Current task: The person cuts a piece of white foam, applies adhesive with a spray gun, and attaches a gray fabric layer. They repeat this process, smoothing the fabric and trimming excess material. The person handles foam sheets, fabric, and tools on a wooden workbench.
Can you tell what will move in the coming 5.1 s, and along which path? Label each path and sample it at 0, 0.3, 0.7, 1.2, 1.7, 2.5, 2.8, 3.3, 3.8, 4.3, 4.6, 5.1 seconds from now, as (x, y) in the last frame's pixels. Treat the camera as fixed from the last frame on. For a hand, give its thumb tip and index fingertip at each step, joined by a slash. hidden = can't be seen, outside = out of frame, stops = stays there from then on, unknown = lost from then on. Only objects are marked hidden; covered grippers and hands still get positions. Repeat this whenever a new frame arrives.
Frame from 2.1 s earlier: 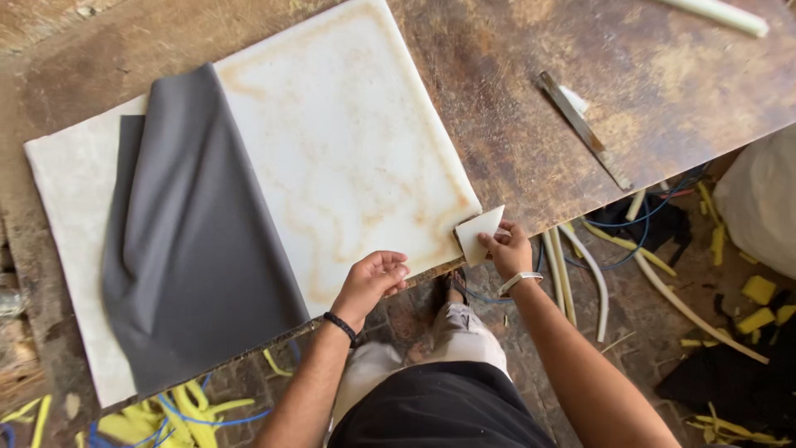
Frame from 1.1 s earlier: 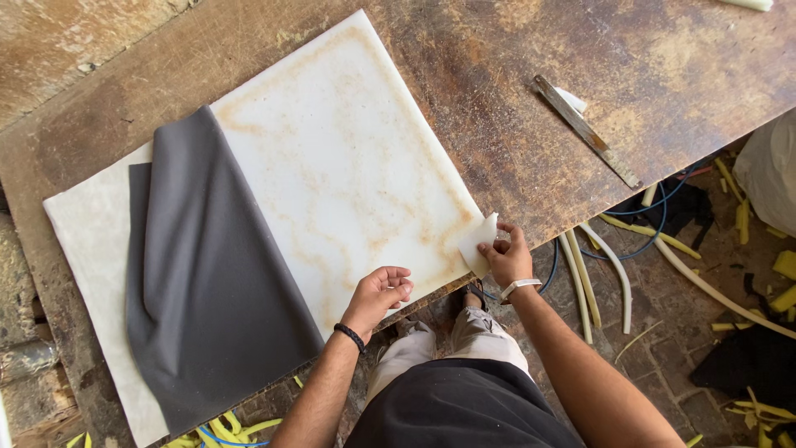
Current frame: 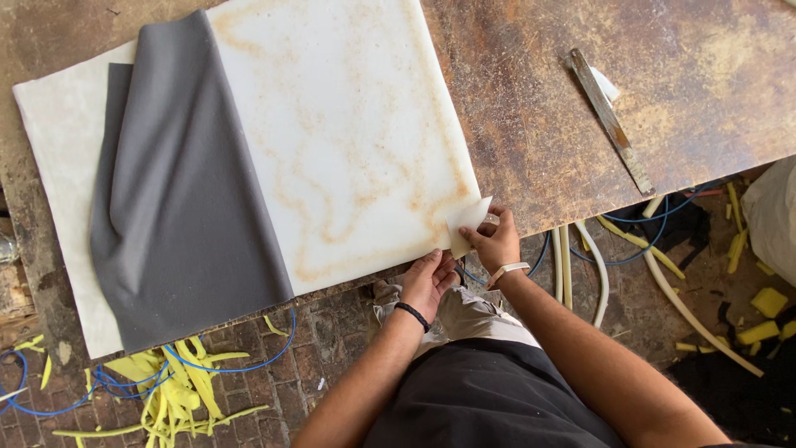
small white foam patch: (466, 225) (469, 228) (472, 232) (476, 233) (466, 245) (409, 262) stops
metal spray gun: (7, 249) (7, 249) (7, 249) (7, 249) (7, 249) (7, 249) (7, 249) (32, 263) outside outside (260, 253) (510, 215)
left hand: (437, 253)/(440, 255) (437, 251)/(438, 254) (439, 250)/(442, 254) (443, 258)/(454, 264) (384, 272)/(396, 271) (144, 337)/(163, 330) (64, 335)/(93, 317) (15, 280)/outside outside outside (80, 317)/outside (233, 300)/(239, 261)
right hand: (463, 228)/(486, 209) (470, 219)/(470, 221) (460, 219)/(462, 219) (477, 215)/(468, 218) (473, 219)/(483, 209) (186, 288)/(186, 283) (82, 281)/(124, 255) (13, 253)/(42, 251) (64, 308)/(86, 295) outside/(21, 297) (208, 304)/(228, 281) (452, 255)/(462, 247)

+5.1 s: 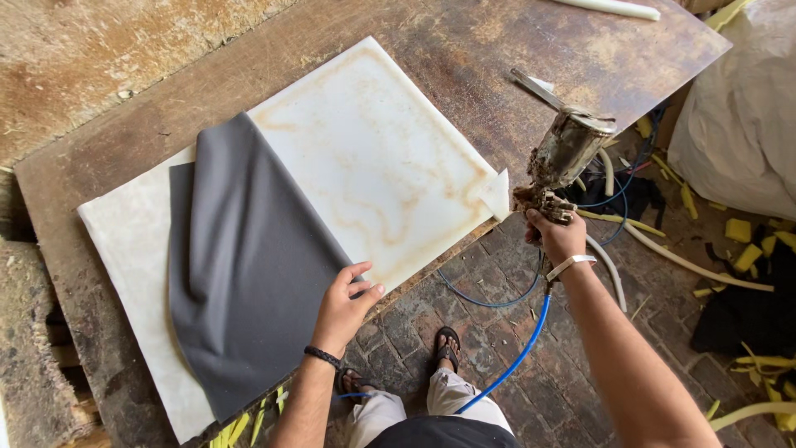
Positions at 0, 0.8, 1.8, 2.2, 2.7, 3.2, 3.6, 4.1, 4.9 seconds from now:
gray fabric sheet: (236, 268) (236, 268) (236, 268) (236, 268) (226, 269) (192, 287) (266, 233) (308, 203) (319, 199)
metal spray gun: (560, 164) (493, 186) (59, 355) (81, 346) (41, 350) stops
left hand: (379, 291)/(367, 269) (417, 324)/(410, 287) (132, 404)/(121, 395) (127, 393)/(130, 382) (130, 391)/(111, 374) (292, 360)/(278, 318) (377, 267)/(359, 235) (464, 172)/(450, 167) (493, 180)/(473, 160)
right hand: (531, 209)/(534, 204) (462, 241)/(471, 216) (229, 403)/(235, 348) (228, 398)/(233, 342) (225, 355)/(229, 344) (334, 260)/(311, 249) (511, 172)/(509, 157) (543, 160)/(545, 169) (518, 181)/(525, 185)

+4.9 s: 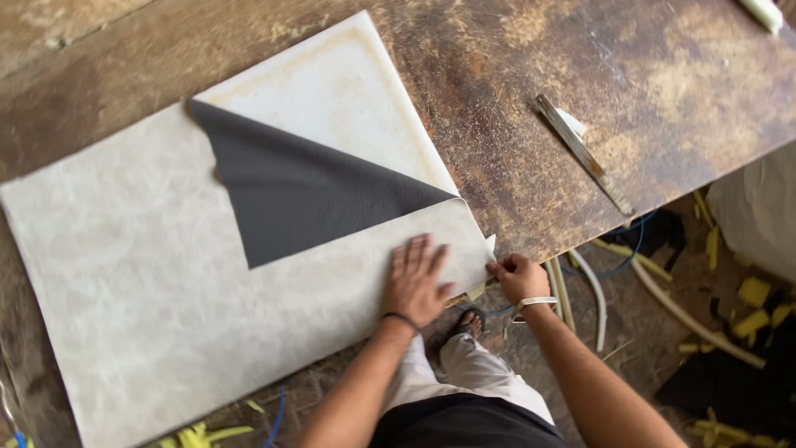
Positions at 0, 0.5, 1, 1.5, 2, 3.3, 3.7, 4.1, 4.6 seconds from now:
gray fabric sheet: (249, 268) (259, 257) (246, 239) (267, 228) (260, 215) stops
left hand: (454, 280)/(441, 244) (284, 255)/(245, 259) (266, 71)/(241, 59) (320, 92)/(313, 83) (325, 74)/(321, 71) (259, 91)/(232, 69) (229, 126)/(192, 105) (229, 120)/(193, 101) (437, 246)/(416, 210)
right hand: (489, 272)/(497, 276) (399, 310)/(388, 283) (292, 243)/(288, 205) (346, 174)/(363, 137) (291, 95)/(295, 60) (288, 121)/(294, 79) (319, 38)/(356, 5) (382, 167)/(424, 135) (472, 222)/(500, 191)

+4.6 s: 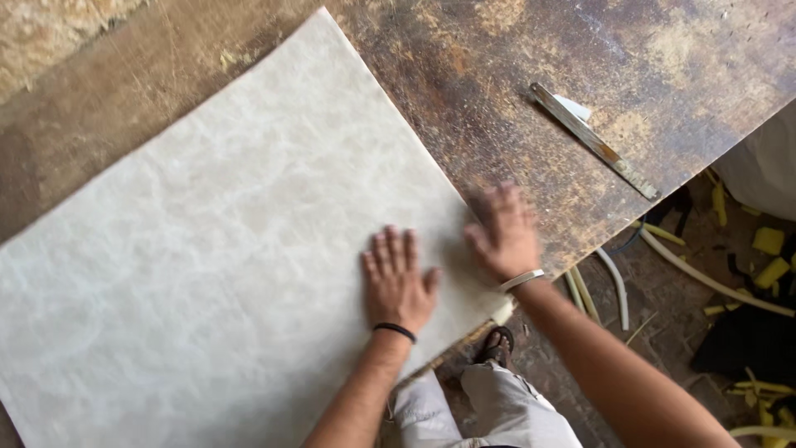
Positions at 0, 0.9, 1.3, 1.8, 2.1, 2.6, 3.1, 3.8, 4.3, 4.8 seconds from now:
small white foam patch: (502, 311) (502, 311) (502, 311) (506, 321) (508, 326) (511, 335) (529, 328) (550, 307) (568, 336) hidden
long metal blade: (593, 141) (486, 253) (503, 282) (516, 300) (504, 268) (513, 287) (511, 271) (510, 255) (530, 179) (566, 124)
left hand: (437, 264)/(407, 228) (500, 270)/(474, 239) (498, 270)/(472, 239) (498, 270)/(475, 239) (499, 270)/(476, 237) (479, 322)/(471, 320) (499, 307)/(495, 313) (507, 296)/(500, 300) (510, 318)/(506, 311) (538, 295)/(536, 285)
right hand: (470, 229)/(494, 189) (541, 319)/(534, 289) (553, 345)/(543, 316) (572, 371)/(563, 338) (550, 313)/(542, 291) (586, 301)/(586, 295) (553, 276)/(551, 273) (562, 256)/(556, 251) (623, 216)/(620, 207) (637, 175)/(634, 170)

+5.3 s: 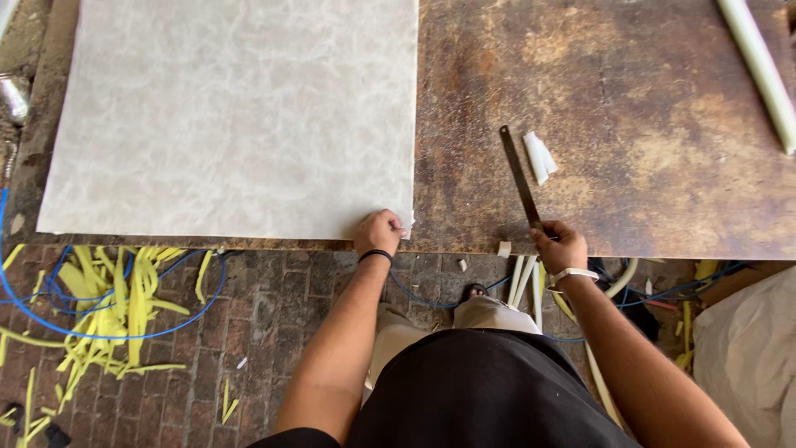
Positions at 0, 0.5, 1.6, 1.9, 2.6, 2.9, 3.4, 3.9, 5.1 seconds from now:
gray fabric sheet: (236, 106) (236, 106) (236, 106) (236, 106) (236, 106) (236, 106) (236, 106) (236, 106) (181, 99)
long metal blade: (521, 182) (554, 180) hidden hidden (490, 166) (353, 180) (173, 228) (106, 189) hidden
folded white foam scrap: (539, 157) (692, 191) outside outside hidden hidden hidden hidden hidden
left hand: (405, 231)/(397, 227) (407, 244)/(388, 231) (455, 222)/(453, 217) (479, 249)/(471, 243) (461, 257)/(454, 251) (372, 271)/(369, 257) (173, 302)/(190, 301) (96, 251)/(111, 251) (100, 155)/(128, 163)
right hand: (533, 234)/(534, 230) (544, 239)/(543, 240) (698, 229)/(703, 236) (715, 156)/(708, 154) (481, 224)/(484, 228) (367, 250)/(369, 253) (265, 229)/(268, 230) (228, 170)/(217, 144) (230, 209)/(252, 204)

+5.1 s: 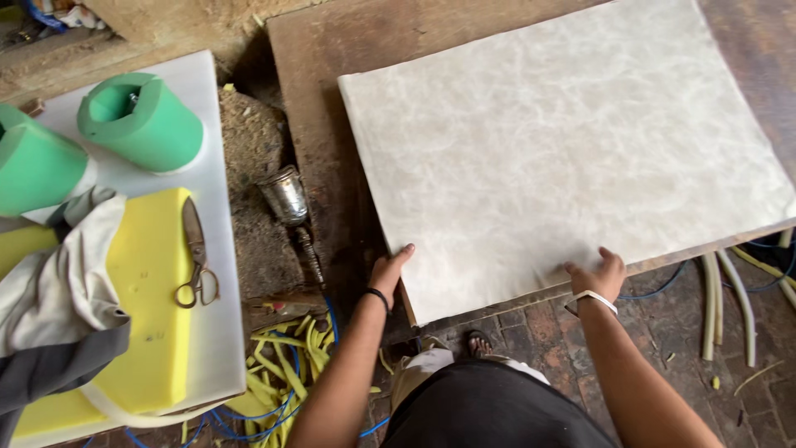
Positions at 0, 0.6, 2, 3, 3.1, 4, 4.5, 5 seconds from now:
gray fabric sheet: (553, 162) (590, 179) (2, 345) outside hidden hidden hidden hidden
left hand: (414, 247)/(411, 251) (440, 254)/(421, 274) (144, 383)/(157, 377) outside outside outside outside outside
right hand: (570, 264)/(598, 251) (666, 233)/(663, 227) (264, 350)/(264, 332) outside outside outside outside outside

